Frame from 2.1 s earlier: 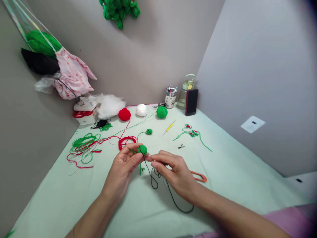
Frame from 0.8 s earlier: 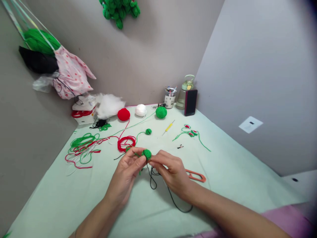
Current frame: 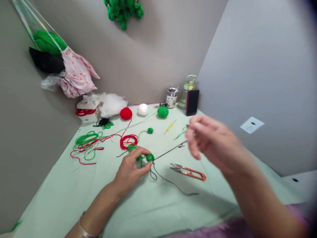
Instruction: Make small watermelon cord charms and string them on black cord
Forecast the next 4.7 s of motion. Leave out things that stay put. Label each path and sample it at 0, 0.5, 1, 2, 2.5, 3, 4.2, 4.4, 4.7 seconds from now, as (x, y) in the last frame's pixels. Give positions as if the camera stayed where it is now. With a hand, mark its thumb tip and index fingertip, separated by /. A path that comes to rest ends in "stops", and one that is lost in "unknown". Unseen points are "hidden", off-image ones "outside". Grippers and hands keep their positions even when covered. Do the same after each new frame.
small green yarn ball charm: (150, 158) (152, 157) (151, 156) (147, 152) (149, 151) (148, 150) (150, 153) (154, 158) (150, 159)
black cord: (161, 165) (177, 154) (159, 174) (158, 170) (157, 166) (157, 166) (157, 166) (161, 167) (162, 164)
silver sewing needle: (155, 151) (156, 148) (157, 145) (156, 144) (156, 153) (155, 154) (154, 152) (158, 155) (175, 138)
left hand: (150, 162)/(151, 157) (154, 162)/(154, 154) (153, 156)/(150, 154) (149, 152)/(147, 151) (149, 150)/(149, 148) (148, 151)/(148, 147) (152, 156)/(148, 152) (156, 160)/(152, 157) (154, 161)/(152, 157)
right hand: (191, 125)/(189, 130) (203, 119)/(197, 117) (159, 158)/(157, 160) (160, 153)/(155, 155) (161, 155)/(157, 157) (162, 158)/(159, 162) (157, 156)/(157, 157) (162, 150)/(163, 156) (186, 130)/(183, 138)

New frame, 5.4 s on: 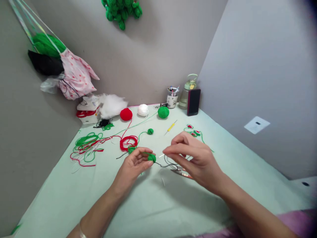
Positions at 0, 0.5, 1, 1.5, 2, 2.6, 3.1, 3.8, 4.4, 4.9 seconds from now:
small green yarn ball charm: (152, 158) (150, 158) (150, 159) (152, 163) (151, 160) (147, 159) (145, 156) (151, 158) (147, 155) (148, 155)
black cord: (167, 164) (163, 166) (163, 165) (162, 171) (159, 168) (171, 163) (182, 174) (164, 176) (161, 179) (161, 179)
silver sewing needle: (162, 155) (157, 158) (156, 158) hidden hidden hidden hidden (158, 145) (154, 152) (155, 152)
left hand: (153, 161)/(152, 154) (153, 162)/(151, 156) (153, 162)/(150, 157) (155, 169)/(149, 161) (154, 164)/(150, 158) (150, 161)/(147, 159) (150, 157)/(146, 150) (153, 162)/(148, 144) (150, 159)/(148, 148) (150, 159)/(148, 149)
right hand: (170, 152)/(163, 155) (169, 155)/(163, 162) (164, 157)/(159, 161) (155, 164)/(160, 166) (158, 160)/(157, 163) unknown

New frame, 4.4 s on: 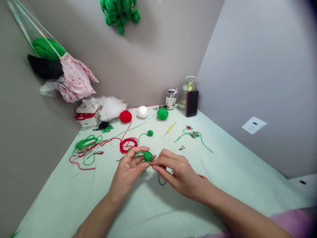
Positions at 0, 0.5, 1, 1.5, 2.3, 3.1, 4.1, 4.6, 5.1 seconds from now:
black cord: (162, 181) (162, 181) (160, 177) (160, 177) (159, 177) (158, 176) (158, 175) (191, 149) (177, 163)
silver sewing needle: (154, 153) (155, 154) (155, 162) (152, 159) (153, 161) (151, 160) (154, 161) hidden hidden
left hand: (150, 161)/(148, 150) (150, 160)/(149, 151) (145, 156)/(143, 149) (146, 156)/(142, 150) (149, 158)/(145, 155) (146, 155)/(144, 153) (153, 162)/(150, 156) (151, 166)/(150, 160) (151, 162)/(148, 156)
right hand: (156, 167)/(152, 169) (156, 165)/(152, 167) (162, 163)/(150, 155) (159, 162)/(157, 167) (156, 162)/(154, 166) (156, 162)/(151, 163) (155, 158)/(155, 160) (215, 117)/(204, 129) unknown

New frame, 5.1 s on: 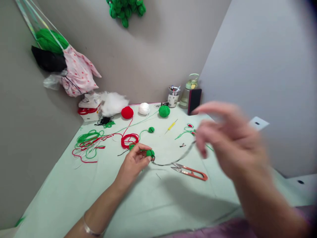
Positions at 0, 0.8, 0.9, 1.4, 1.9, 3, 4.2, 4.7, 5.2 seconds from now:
small green yarn ball charm: (150, 153) (151, 155) (150, 153) (146, 151) (147, 150) (151, 151) (140, 145) (147, 148) (148, 150)
black cord: (178, 159) (161, 165) (159, 167) (158, 180) (158, 176) (154, 191) (210, 157) (164, 178) (165, 179)
silver sewing needle: hidden (169, 134) (161, 141) (158, 148) (155, 156) (155, 155) hidden (153, 152) (153, 154)
left hand: (152, 157)/(150, 151) (153, 158)/(150, 153) (153, 157)/(148, 152) (151, 155)/(146, 150) (149, 153)/(144, 149) (152, 155)/(150, 149) (143, 147)/(141, 142) (148, 149)/(148, 145) (149, 151)/(149, 146)

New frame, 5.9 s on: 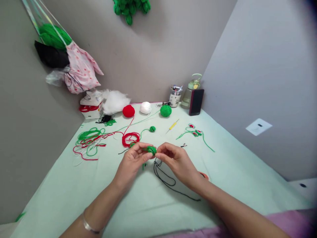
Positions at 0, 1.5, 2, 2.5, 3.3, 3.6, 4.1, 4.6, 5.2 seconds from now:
small green yarn ball charm: (152, 151) (153, 155) (154, 154) (154, 152) (154, 154) (155, 155) (158, 157) (157, 155) (155, 153)
black cord: (165, 178) (195, 132) (182, 156) (165, 162) (165, 161) (166, 162) (169, 164) (167, 164) (160, 164)
silver sewing needle: (155, 155) hidden hidden (162, 154) (161, 154) (161, 153) (163, 154) (162, 154) hidden
left hand: (153, 152)/(152, 148) (157, 158)/(155, 154) (156, 156)/(158, 151) (155, 154)/(156, 150) (157, 156)/(155, 152) (158, 159)/(154, 154) (159, 159)/(160, 152) (158, 158)/(159, 150) (158, 157)/(155, 152)

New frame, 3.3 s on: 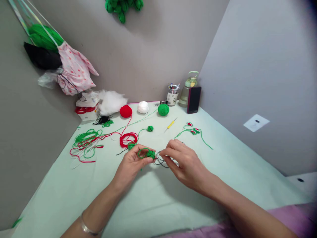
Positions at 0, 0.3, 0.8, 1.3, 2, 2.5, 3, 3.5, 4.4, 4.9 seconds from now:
black cord: (162, 161) (163, 162) (166, 164) (164, 164) (157, 164) (162, 162) (184, 154) (165, 163) (160, 167) (161, 165)
silver sewing needle: (158, 154) (158, 153) (160, 154) (158, 154) hidden hidden (203, 128) (160, 154) (158, 158) (158, 159)
left hand: (154, 156)/(152, 153) (155, 159)/(151, 154) (156, 159)/(157, 152) (155, 158)/(156, 150) (155, 157)/(152, 152) (155, 159)/(152, 155) (154, 159)/(153, 151) (155, 158)/(155, 150) (158, 164)/(155, 156) (156, 163)/(152, 156)
right hand: (165, 155)/(161, 160) (167, 152)/(162, 157) (164, 154)/(161, 158) (164, 153)/(159, 157) (158, 157)/(159, 157) (191, 141)/(189, 149) (211, 126)/(208, 126) (168, 154)/(164, 158) (158, 159)/(162, 162) (159, 159)/(159, 162)

